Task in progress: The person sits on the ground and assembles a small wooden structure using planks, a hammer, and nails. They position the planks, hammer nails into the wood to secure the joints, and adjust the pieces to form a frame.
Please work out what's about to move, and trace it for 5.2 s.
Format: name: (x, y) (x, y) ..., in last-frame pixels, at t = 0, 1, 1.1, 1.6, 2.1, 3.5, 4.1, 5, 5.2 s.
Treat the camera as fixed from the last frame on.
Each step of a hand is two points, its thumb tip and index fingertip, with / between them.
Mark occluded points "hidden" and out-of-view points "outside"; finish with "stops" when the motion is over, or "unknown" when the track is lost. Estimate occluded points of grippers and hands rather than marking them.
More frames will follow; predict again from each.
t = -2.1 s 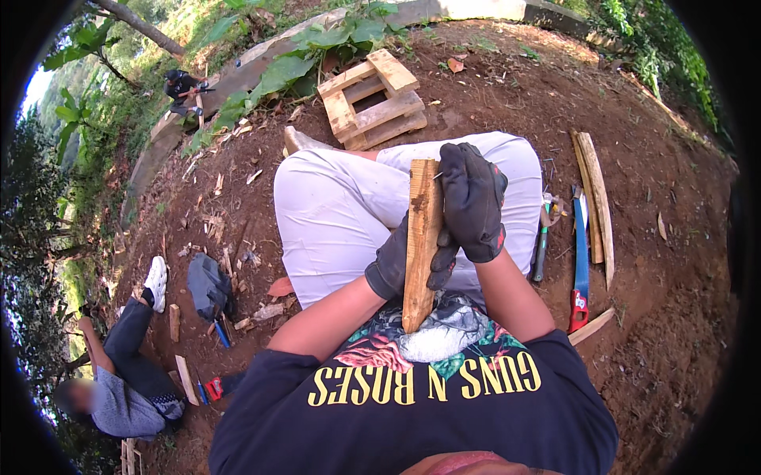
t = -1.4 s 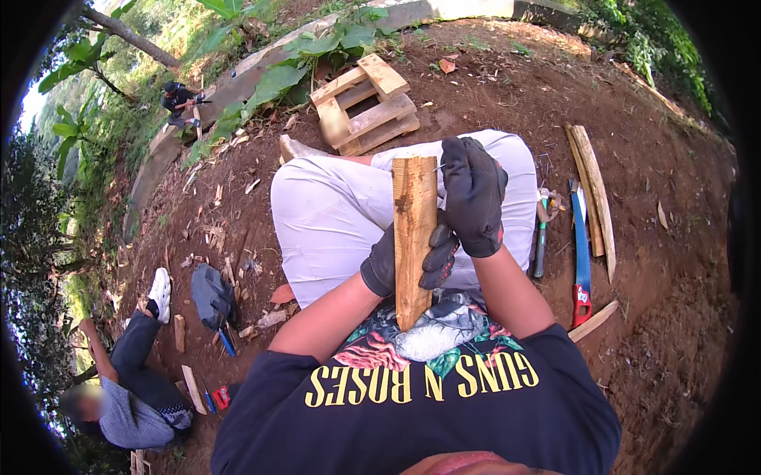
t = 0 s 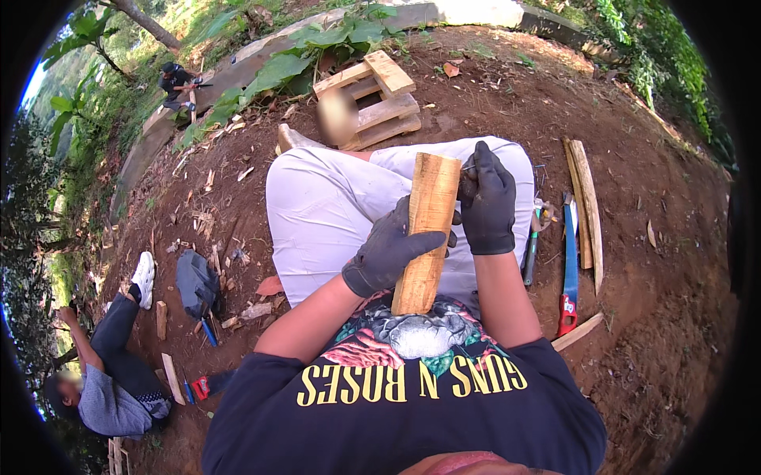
short thick orange-brown wood piece: (427, 234) (391, 195) (386, 193) (381, 187) (366, 185) (376, 193) (348, 204) stops
small metal nail: (464, 170) hidden hidden hidden (442, 215) hidden hidden hidden hidden
left hand: (442, 236)/(442, 203) (399, 162)/(403, 163) (395, 161)/(398, 162) (392, 154)/(386, 156) (374, 160)/(377, 160) (367, 171)/(368, 163) (339, 175)/(344, 170) stops
right hand: (486, 148)/(472, 170) (400, 240)/(407, 240) (400, 235)/(407, 236) (406, 226)/(407, 231) (445, 198)/(441, 209) (382, 248)/(382, 240) (553, 203)/(539, 209) (554, 227)/(550, 235) (582, 242)/(591, 242)

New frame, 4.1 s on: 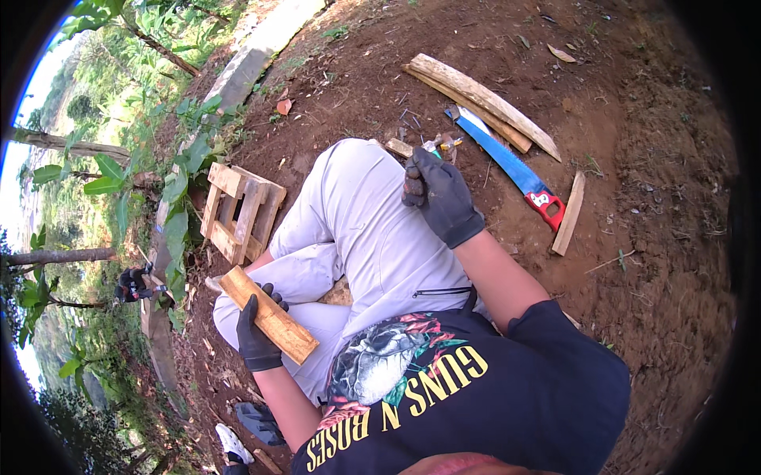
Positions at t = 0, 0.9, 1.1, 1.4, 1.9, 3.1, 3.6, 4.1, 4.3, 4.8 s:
short thick orange-brown wood piece: (270, 315) (267, 315) (267, 314) (267, 312) (266, 309) (272, 306) (276, 306) (490, 201) (499, 198) (499, 198)
short flat pale plank: (570, 214) (570, 214) (570, 214) (570, 214) (570, 214) (605, 185) (541, 151) (574, 186) (591, 187) (279, 192)
long wide wooden plank: (491, 101) (491, 101) (491, 101) (486, 96) (501, 86) stops
left hand: (251, 298)/(257, 285) (252, 299)/(258, 283) (251, 299)/(257, 283) (253, 298)/(258, 282) (251, 296)/(255, 281) (258, 295)/(264, 277) (258, 288)/(267, 281) (475, 188)/(464, 190) (478, 212)/(464, 195) (305, 177)/(296, 178)
right hand: (417, 153)/(410, 172) (464, 148)/(470, 155) (502, 131)/(512, 121) (509, 116)/(519, 109) (495, 130)/(505, 117) (616, 181)/(609, 173) (552, 142)/(545, 134) (588, 175)/(583, 170) (601, 176)/(595, 171) (372, 172)/(351, 177)

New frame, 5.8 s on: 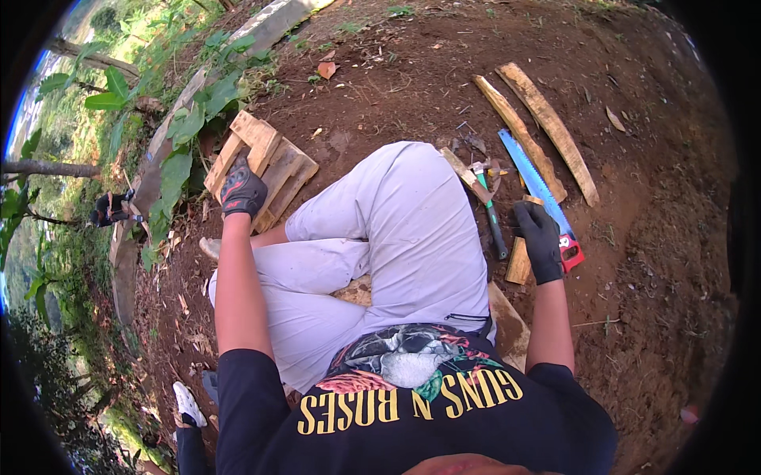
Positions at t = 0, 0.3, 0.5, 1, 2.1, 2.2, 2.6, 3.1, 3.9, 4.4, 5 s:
short thick orange-brown wood piece: (521, 246) (525, 240) (526, 237) (519, 238) (519, 238) (519, 238) (530, 230) (541, 221) (321, 156) (325, 163) (329, 163)
short flat pale plank: (258, 158) (255, 157) (254, 159) (260, 161) (253, 164) (249, 167) (246, 171) (263, 157) (269, 161) (269, 157) (247, 163)
long narrow rough wooden plank: (524, 135) (524, 135) (524, 135) (516, 124) (507, 121) (512, 125) stops
left hand: (245, 177)/(236, 160) (246, 178)/(240, 161) (246, 177)/(241, 160) (252, 178)/(246, 161) (244, 183)/(240, 162) (241, 185)/(237, 164) (242, 186)/(237, 164) (253, 178)/(247, 164) (261, 173)/(256, 162) (258, 176)/(252, 163) (240, 184)/(235, 165)
right hand: (518, 206)/(515, 206) (520, 231)/(540, 229) (509, 240)/(540, 231) (531, 158)/(546, 146) (502, 145)/(515, 135) (476, 162)/(485, 151) (498, 199)/(518, 189) (536, 226)/(559, 215) (348, 154)/(328, 137) (334, 147)/(320, 122) (475, 190)/(486, 174)

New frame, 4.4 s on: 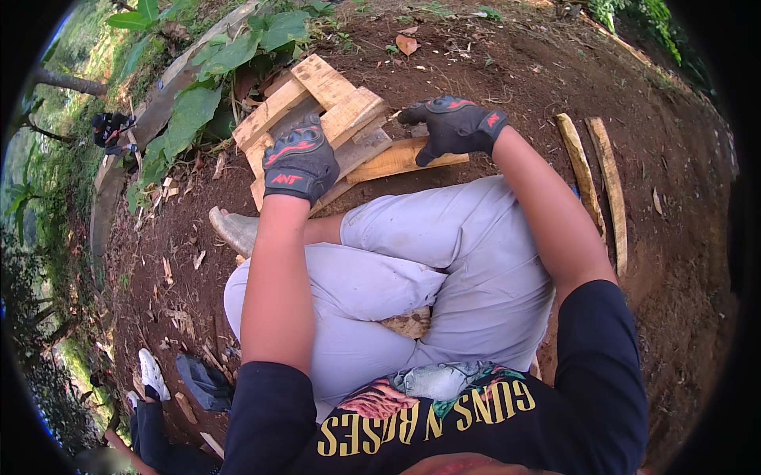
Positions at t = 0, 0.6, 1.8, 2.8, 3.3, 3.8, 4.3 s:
short flat pale plank: (335, 127) (302, 126) (338, 125) stops
small weathered wooden stick: hidden (546, 214) (431, 128) (440, 123) (438, 135) (425, 145) (418, 145)
left hand: (317, 148)/(308, 128) (287, 152)/(283, 124) (326, 142)/(315, 124) stops
right hand: (424, 143)/(410, 106) (542, 235)/(554, 221) (437, 105)/(462, 81) (461, 119)/(474, 110) (465, 129)/(471, 123) (439, 148)/(450, 140) (429, 157)/(434, 134)

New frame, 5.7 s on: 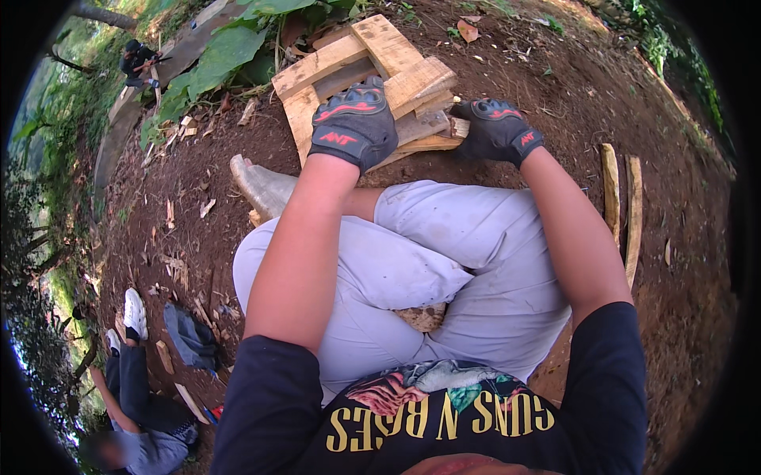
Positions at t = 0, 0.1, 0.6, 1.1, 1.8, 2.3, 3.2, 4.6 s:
short thick orange-brown wood piece: (430, 141) (432, 141) (448, 136) (448, 136) (448, 136) (448, 136) (431, 141) (435, 133)
short flat pale plank: (394, 95) (395, 94) (393, 94) (392, 95) (375, 90) (337, 101) (355, 102) (352, 103)
small weathered wooden stick: (457, 127) (454, 127) (476, 131) (474, 128) (475, 126) (471, 125) (455, 123) (447, 137)
left hand: (376, 115)/(371, 89) (378, 116)/(373, 89) (378, 114)/(370, 93) (375, 116)/(369, 95) (361, 109)/(349, 90) (366, 76)/(341, 93) (371, 74)/(376, 80) (367, 78)/(364, 84)
right hand: (463, 151)/(454, 116) (455, 153)/(449, 115) (510, 154)/(501, 121) (505, 145)/(491, 117) (490, 122)/(505, 103) (470, 117)/(493, 124) (462, 113)/(485, 86) (455, 118)/(489, 111)

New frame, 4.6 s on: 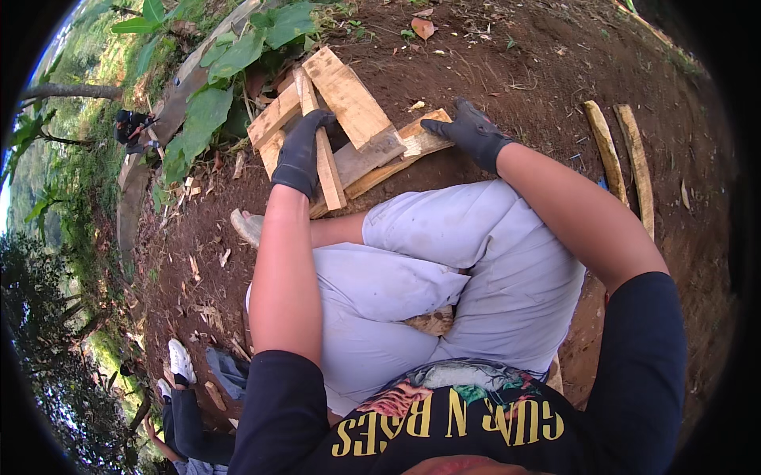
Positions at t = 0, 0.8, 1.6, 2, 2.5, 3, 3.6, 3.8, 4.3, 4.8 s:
short thick orange-brown wood piece: (404, 145) (411, 123) (404, 123) (404, 123) (404, 123) (404, 123) (404, 123) (404, 123) hidden hidden
short flat pale plank: (320, 139) (317, 138) (293, 112) (294, 129) (290, 130) (307, 123) (302, 113) (293, 108) (279, 129) (300, 171)
long wide wooden plank: (641, 172) (641, 172) (641, 172) (642, 175) (636, 174) (633, 169) (634, 208) stops
long narrow rough wooden plank: (609, 160) (609, 160) (609, 160) (609, 160) (609, 160) (609, 160) (615, 146) (657, 102) (493, 95) (443, 105)
left hand: (326, 113)/(327, 118) (318, 109)/(325, 118) (313, 126)/(278, 109) (317, 151)/(288, 125) (312, 148)/(277, 127) (334, 139)/(294, 128) (319, 138)/(292, 125) (311, 128)/(289, 118) (300, 149)/(277, 146) (321, 214)/(288, 154)
right hand: (421, 124)/(458, 104) (409, 129)/(427, 109) (623, 191)/(631, 189) (650, 201)/(662, 201) (637, 203)/(647, 178) (633, 208)/(648, 191) (614, 172)/(629, 168) (642, 106)/(651, 108) (505, 76)/(497, 69) (438, 114)/(444, 95)

